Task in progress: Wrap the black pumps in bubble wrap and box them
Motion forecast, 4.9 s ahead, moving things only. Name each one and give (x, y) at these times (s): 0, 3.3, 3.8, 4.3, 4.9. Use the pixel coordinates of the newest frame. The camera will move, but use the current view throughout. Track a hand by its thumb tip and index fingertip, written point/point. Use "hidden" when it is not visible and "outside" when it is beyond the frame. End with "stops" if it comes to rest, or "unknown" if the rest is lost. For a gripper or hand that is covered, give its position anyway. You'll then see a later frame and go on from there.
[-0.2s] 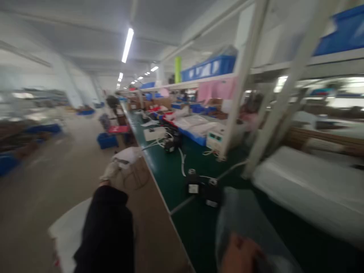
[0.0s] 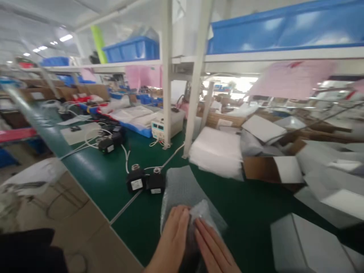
bubble-wrapped black pump: (195, 235) hidden hidden hidden (155, 234)
white cardboard box: hidden (174, 190) hidden hidden (150, 215)
left hand: (187, 213)/(194, 212) (181, 222)/(179, 221) unknown

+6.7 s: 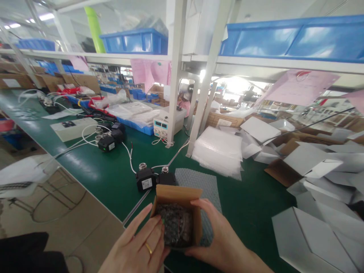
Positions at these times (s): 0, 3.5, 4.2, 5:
bubble-wrapped black pump: (174, 224) hidden (173, 240) (180, 234)
white cardboard box: (177, 218) (170, 214) (183, 224) (185, 228)
left hand: (169, 243)/(169, 233) (171, 254)/(174, 217) (170, 261)/(174, 204) (183, 255)/(173, 206)

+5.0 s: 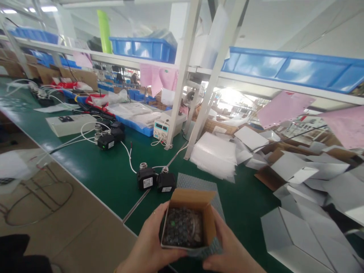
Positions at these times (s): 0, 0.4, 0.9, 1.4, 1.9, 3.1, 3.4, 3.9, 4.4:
bubble-wrapped black pump: (183, 227) (183, 231) (190, 228) hidden hidden hidden hidden hidden hidden
white cardboard box: (188, 221) (188, 225) (191, 225) (193, 237) (194, 235) (184, 233) (185, 231) (191, 234) (212, 233)
left hand: (185, 246)/(175, 202) (176, 248)/(166, 210) (183, 247)/(186, 231) outside/(180, 215) (185, 250)/(197, 230) (183, 254)/(182, 240) (180, 247)/(180, 244) (170, 222)/(176, 202) (204, 240)/(188, 200)
right hand: (207, 255)/(201, 199) (215, 237)/(197, 208) (195, 222)/(188, 210) (205, 263)/(194, 233) (200, 257)/(193, 235) (188, 249)/(185, 230) (188, 248)/(184, 233) (197, 236)/(197, 210) (224, 218)/(206, 213)

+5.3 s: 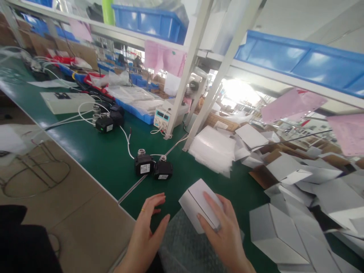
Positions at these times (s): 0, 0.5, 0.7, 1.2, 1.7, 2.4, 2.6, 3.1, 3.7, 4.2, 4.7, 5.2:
white cardboard box: (202, 206) (202, 206) (197, 212) (197, 215) (193, 214) (216, 201) (199, 191) (222, 193) (224, 199) (240, 203) (248, 197) (252, 202)
black pump with white cable: (163, 169) (163, 169) (163, 169) (163, 169) (163, 169) (163, 169) (163, 169) (163, 169) (163, 169) (163, 169) (163, 167) (168, 175)
bubble wrap bag: (188, 243) (188, 243) (188, 243) (188, 243) (188, 243) (188, 243) (188, 243) (188, 243) (188, 243) (188, 243) (188, 243) (207, 197)
left hand: (165, 210)/(167, 199) (183, 222)/(174, 189) (190, 225)/(175, 187) (179, 228)/(179, 189) (177, 226)/(177, 189) (169, 218)/(165, 191) (168, 234)/(171, 209) (169, 201)/(174, 204) (168, 191)/(171, 193) (170, 191)/(172, 194) (168, 184)/(170, 177) (167, 182)/(172, 167)
right hand: (205, 212)/(208, 193) (217, 195)/(201, 194) (212, 198)/(195, 198) (212, 203)/(202, 200) (208, 203)/(198, 201) (228, 198)/(222, 187) (205, 201)/(210, 183) (238, 191)/(227, 185) (240, 196)/(229, 193) (247, 204)/(252, 197) (236, 194)/(239, 187) (197, 191)/(187, 184)

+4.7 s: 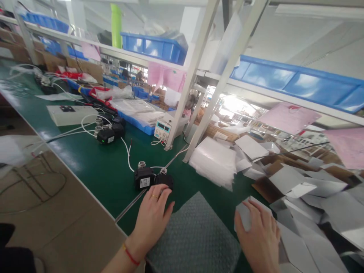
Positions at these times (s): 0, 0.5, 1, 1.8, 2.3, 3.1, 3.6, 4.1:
white cardboard box: (253, 215) (258, 221) stops
black pump with white cable: (164, 180) (168, 189) (179, 219) (190, 207) (192, 206) (181, 225) (166, 227) (163, 232)
bubble wrap bag: (195, 239) (207, 215) (210, 201) stops
left hand: (169, 200)/(171, 192) (168, 197)/(173, 181) (176, 210)/(172, 202) (176, 224)/(177, 210) (176, 228)/(179, 214) (167, 234)/(174, 207) (172, 235)/(160, 208) (160, 234)/(165, 215)
right hand: (240, 211)/(243, 204) (199, 207)/(188, 199) (181, 230)/(185, 201) (199, 207)/(189, 206) (205, 200)/(190, 201) (177, 240)/(189, 209) (177, 242)/(185, 213) (173, 254)/(177, 215)

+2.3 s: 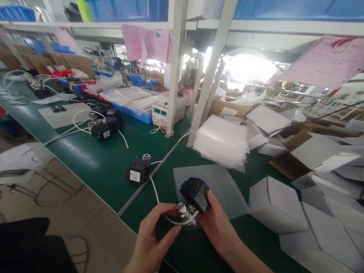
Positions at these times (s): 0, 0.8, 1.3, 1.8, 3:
black pump with white cable: (195, 196) (182, 220) (166, 222) (162, 227) (156, 209)
left hand: (177, 223)/(177, 209) (168, 230)/(170, 202) (173, 230)/(159, 201) (154, 235)/(164, 210) unknown
right hand: (208, 190)/(193, 190) (176, 239)/(188, 202) (178, 240)/(182, 209) (172, 254)/(177, 209) (192, 265)/(188, 270)

